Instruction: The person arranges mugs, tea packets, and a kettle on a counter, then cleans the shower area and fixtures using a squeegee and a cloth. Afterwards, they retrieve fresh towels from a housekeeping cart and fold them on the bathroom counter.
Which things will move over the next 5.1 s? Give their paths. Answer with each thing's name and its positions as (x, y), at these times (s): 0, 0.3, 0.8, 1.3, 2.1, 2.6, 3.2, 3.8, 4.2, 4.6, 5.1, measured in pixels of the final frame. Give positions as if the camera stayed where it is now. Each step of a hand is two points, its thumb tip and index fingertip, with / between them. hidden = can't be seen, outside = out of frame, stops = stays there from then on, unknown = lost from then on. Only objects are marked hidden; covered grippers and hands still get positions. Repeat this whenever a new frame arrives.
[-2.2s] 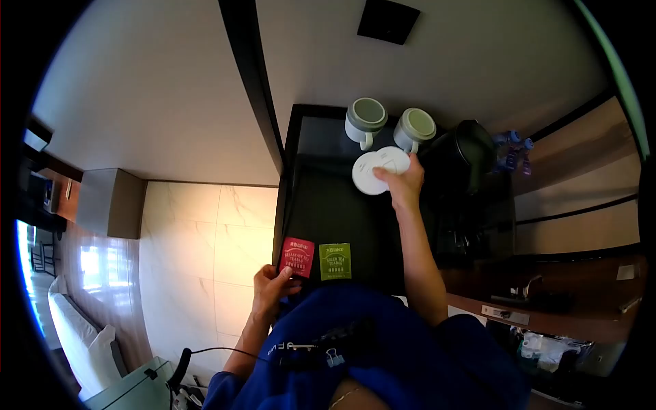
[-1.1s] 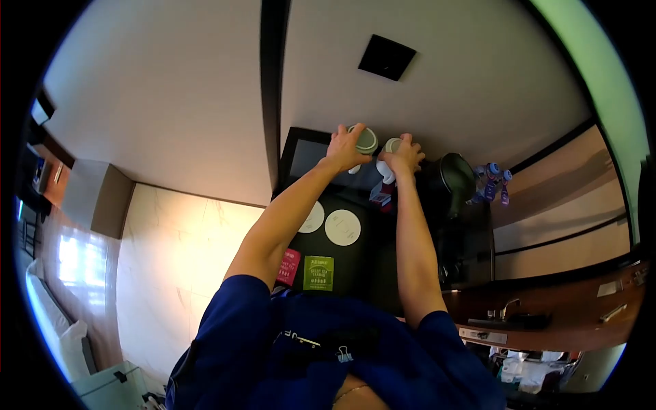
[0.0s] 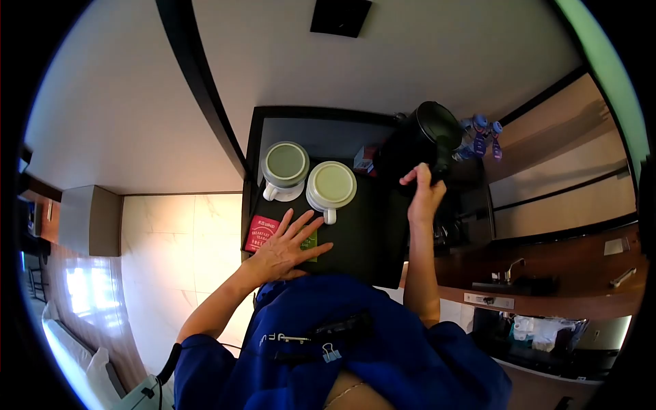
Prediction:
white mug with grey base: (285, 168) (285, 168) (285, 168) (285, 168) (285, 168) (285, 168) (257, 127) (276, 125) stops
white mug with pale green base: (331, 188) (331, 188) (331, 188) (331, 188) (312, 127) (314, 124) stops
black serving tray: (338, 232) (339, 229) (337, 222) (337, 187) (327, 174) (330, 167) stops
red tea packet: (262, 234) (262, 234) (262, 234) (262, 234) (262, 234) (262, 234) (262, 234) (266, 193) stops
green tea packet: (309, 243) (309, 243) (309, 243) (309, 243) (309, 243) (309, 243) (309, 243) (298, 188) (305, 192) stops
black electric kettle: (420, 141) (422, 139) (459, 167) (463, 178) (463, 178) (463, 178) (463, 178) (463, 178) (463, 178) (461, 174) (459, 184)
left hand: (306, 276)/(333, 247) (311, 275)/(328, 253) (319, 278)/(331, 251) (332, 236)/(337, 210) (319, 178)/(302, 158) (316, 175)/(303, 158) (307, 168)/(288, 153) (280, 208)/(274, 189) (362, 217)/(360, 189) (436, 211)/(429, 153) (425, 216)/(428, 160)
right hand: (421, 164)/(419, 167) (440, 157)/(435, 172) (477, 187)/(478, 189) (419, 206)/(434, 196) (308, 140)/(336, 107) (307, 139)/(337, 108) (268, 134)/(271, 102) (304, 197)/(300, 183) (422, 219)/(426, 220) (470, 174)/(466, 172) (468, 171)/(465, 168)

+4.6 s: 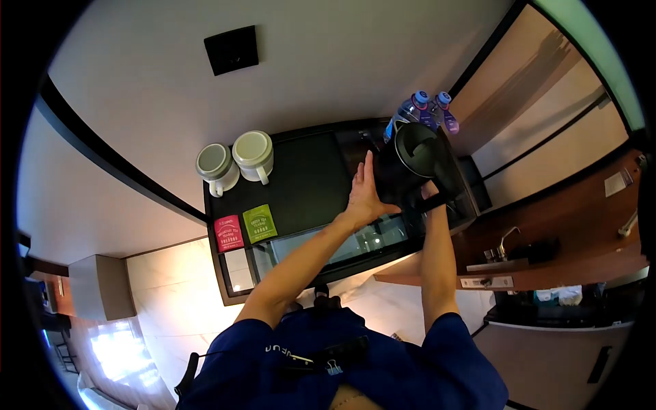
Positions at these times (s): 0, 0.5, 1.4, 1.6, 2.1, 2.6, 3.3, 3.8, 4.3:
black electric kettle: (410, 161) (412, 172) (402, 175) (409, 180) (378, 153) (354, 165) (348, 158) (348, 158) hidden
left hand: (394, 207)/(368, 150) (385, 215)/(369, 158) (379, 215)/(356, 168) (383, 214)/(360, 169) (343, 195)/(320, 148) (318, 221)/(293, 174) (273, 238)/(270, 220) (272, 243)/(263, 223) (264, 342)/(263, 336)
right hand: (427, 156)/(424, 156) (425, 154)/(421, 152) (417, 154)/(414, 152) (422, 158)/(418, 155) (385, 133)/(383, 130) (374, 160)/(378, 152) (342, 217)/(348, 212) (287, 245)/(293, 220) (243, 336)/(258, 337)

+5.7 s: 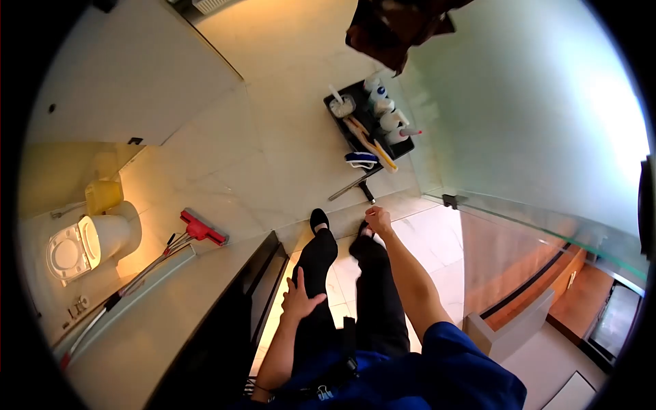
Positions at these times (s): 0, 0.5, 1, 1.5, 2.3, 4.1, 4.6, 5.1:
steel squeegee with black handle: (361, 183) (357, 191) (343, 188) (352, 143) (274, 134) (81, 40) hidden hidden
yellow and white window washer: (372, 145) (372, 145) (372, 145) (373, 133) (362, 95) hidden hidden hidden
left hand: (324, 297)/(298, 268) (327, 256)/(301, 232) (347, 188)/(345, 190) (357, 143)/(351, 143) (286, 133)/(280, 138) (74, 83)/(75, 84) unknown
right hand: (365, 216)/(366, 211) (359, 208)/(362, 204) (361, 193)/(363, 195) (382, 127)/(386, 126) (380, 240)/(386, 230) unknown

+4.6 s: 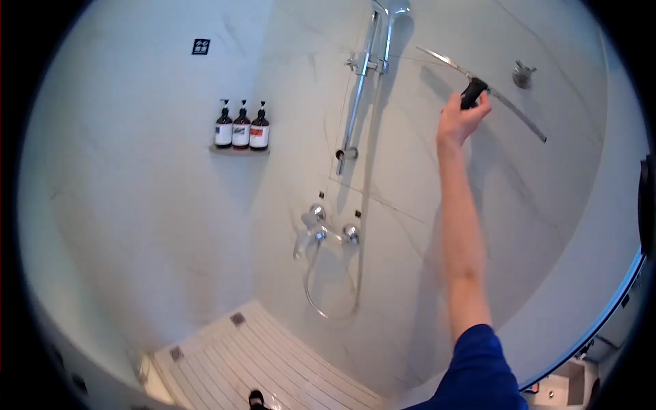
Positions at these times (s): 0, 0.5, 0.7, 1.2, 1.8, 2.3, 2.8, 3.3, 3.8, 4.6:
steel squeegee with black handle: (427, 308) (407, 122) (420, 209) (324, 350) (312, 337) (281, 309) (338, 355) (341, 348) (347, 403) (307, 374)

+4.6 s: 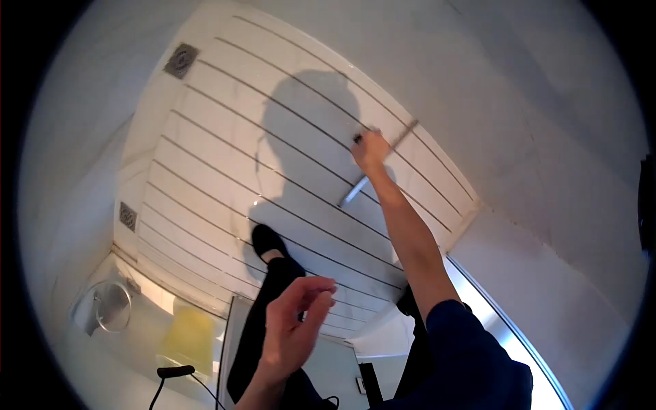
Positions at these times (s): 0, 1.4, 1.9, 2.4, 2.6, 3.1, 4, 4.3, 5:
steel squeegee with black handle: (377, 162) (261, 65) (400, 206) (327, 195) (194, 136) (195, 242) (193, 225) (324, 294) (165, 175)
frosted glass shower door: (308, 359) (308, 359) (308, 359) (282, 353) (305, 353) (358, 396) outside outside (355, 376)
left hand: (325, 295)/(329, 283) (236, 237)/(245, 231) (259, 290)/(265, 281) (227, 367)/(218, 376) (230, 368)/(221, 371) (226, 370)/(222, 367) (226, 374)/(224, 372) (224, 370)/(220, 369) (233, 373)/(226, 370)
right hand: (356, 146)/(360, 140) (237, 100)/(236, 96) (394, 212)/(395, 206) (308, 187)/(311, 179) (185, 142)/(181, 133) (199, 236)/(197, 229) (179, 218)/(178, 213) (314, 284)/(310, 283) (153, 160)/(154, 155)

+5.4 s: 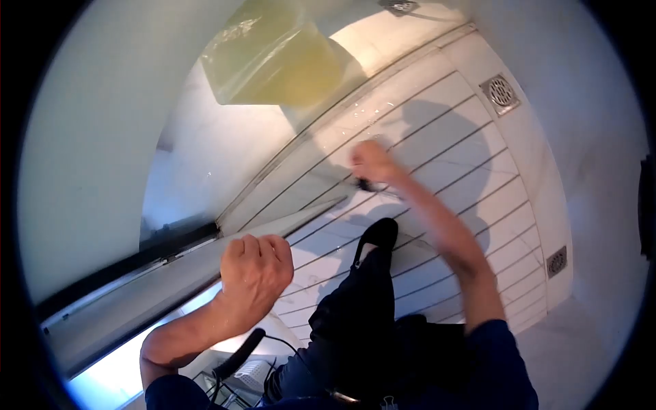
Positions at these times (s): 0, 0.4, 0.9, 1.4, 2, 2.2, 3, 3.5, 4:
steel squeegee with black handle: (364, 184) (417, 136) (500, 108) (323, 83) (571, 140) (565, 136) (595, 325) (578, 333) (550, 344)
frosted glass shower door: (174, 292) (162, 298) (152, 302) (195, 260) (236, 277) (237, 283) (319, 245) (311, 256) (305, 266)
left hand: (265, 262)/(262, 249) (268, 277)/(267, 259) (269, 273)/(266, 250) (263, 257)/(261, 249) (259, 251)/(262, 253) (256, 255)/(262, 257) (253, 247)/(263, 225) unknown
right hand: (355, 169)/(358, 165) (434, 116)/(436, 113) (528, 138)/(528, 130) (361, 89)/(355, 72) (559, 172)/(567, 169) (552, 164)/(559, 159) (577, 335)/(577, 335) unknown

